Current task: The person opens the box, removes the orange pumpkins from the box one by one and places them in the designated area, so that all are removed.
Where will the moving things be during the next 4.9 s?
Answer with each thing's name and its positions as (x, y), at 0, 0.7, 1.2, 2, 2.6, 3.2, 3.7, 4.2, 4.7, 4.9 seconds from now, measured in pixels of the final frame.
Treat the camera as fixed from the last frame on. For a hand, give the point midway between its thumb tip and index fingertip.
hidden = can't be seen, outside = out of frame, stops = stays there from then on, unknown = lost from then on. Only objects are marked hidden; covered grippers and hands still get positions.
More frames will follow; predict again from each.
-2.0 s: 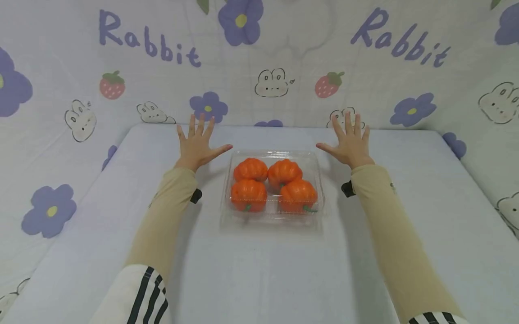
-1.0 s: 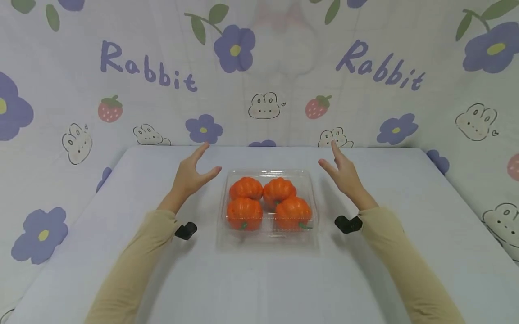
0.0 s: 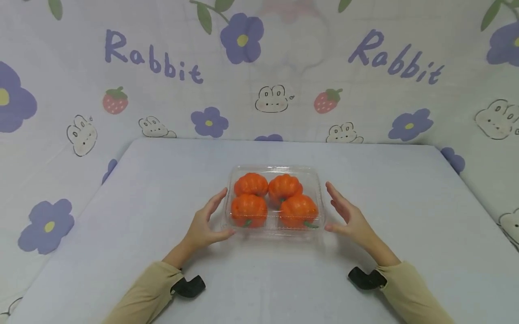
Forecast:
right hand: (324, 201) (320, 209) (318, 210) (318, 209) (318, 208) (319, 209) (320, 208) (322, 202) (326, 181) (326, 170)

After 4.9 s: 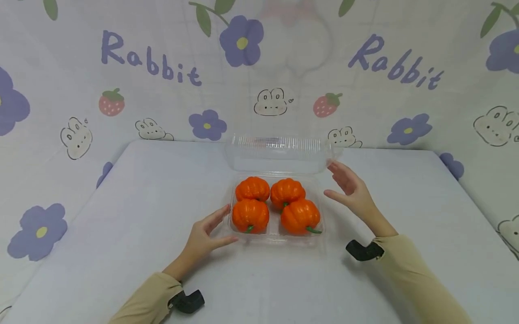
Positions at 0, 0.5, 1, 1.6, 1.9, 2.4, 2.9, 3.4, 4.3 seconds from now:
small orange pumpkin: (300, 217) (300, 217) (300, 217) (300, 217) (300, 217) (300, 217) (300, 217) (300, 217) (298, 228)
right hand: (325, 176) (324, 164) (318, 162) (317, 170) (318, 172) (318, 174) (322, 177) (316, 199) (307, 217)

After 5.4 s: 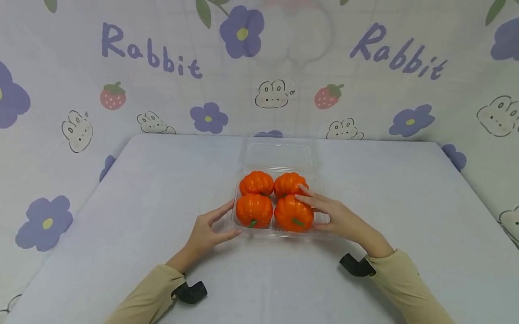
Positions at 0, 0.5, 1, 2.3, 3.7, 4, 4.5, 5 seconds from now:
small orange pumpkin: (294, 213) (293, 213) (298, 209) (301, 205) (338, 177) (342, 176) (348, 182) (349, 187)
right hand: (303, 209) (304, 210) (308, 209) (315, 207) (347, 182) (350, 182) (355, 185) (355, 190)

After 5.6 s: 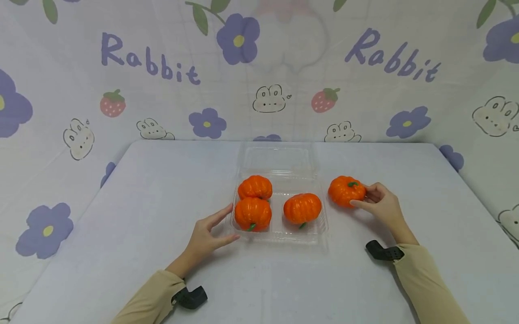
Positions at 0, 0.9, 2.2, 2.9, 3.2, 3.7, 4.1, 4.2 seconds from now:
right hand: (353, 194) (351, 190) (342, 182) (314, 204) (309, 208) (304, 200) stops

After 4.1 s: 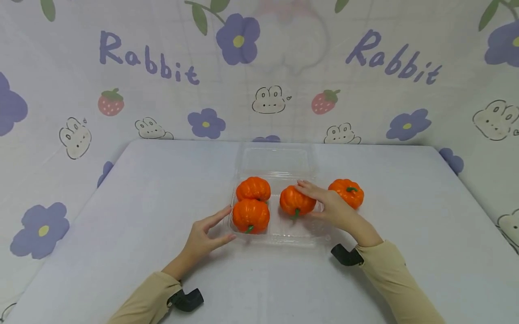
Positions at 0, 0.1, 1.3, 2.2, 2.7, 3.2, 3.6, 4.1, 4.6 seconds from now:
small orange pumpkin: (298, 201) (297, 201) (298, 195) (308, 186) (324, 179) (336, 176) (361, 173) (384, 176) (392, 185)
right hand: (301, 198) (301, 198) (309, 193) (319, 185) (333, 176) (348, 176) (369, 172) (392, 176) (398, 183)

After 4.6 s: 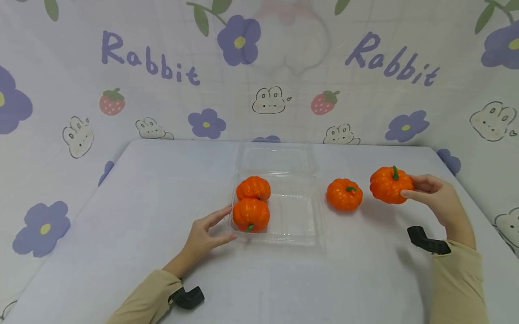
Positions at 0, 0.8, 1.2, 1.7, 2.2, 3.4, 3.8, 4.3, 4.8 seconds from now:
small orange pumpkin: (391, 185) (382, 198) stops
right hand: (397, 183) (386, 195) (386, 196) (386, 194) (386, 195) (377, 171) (358, 175) (331, 183) (313, 191)

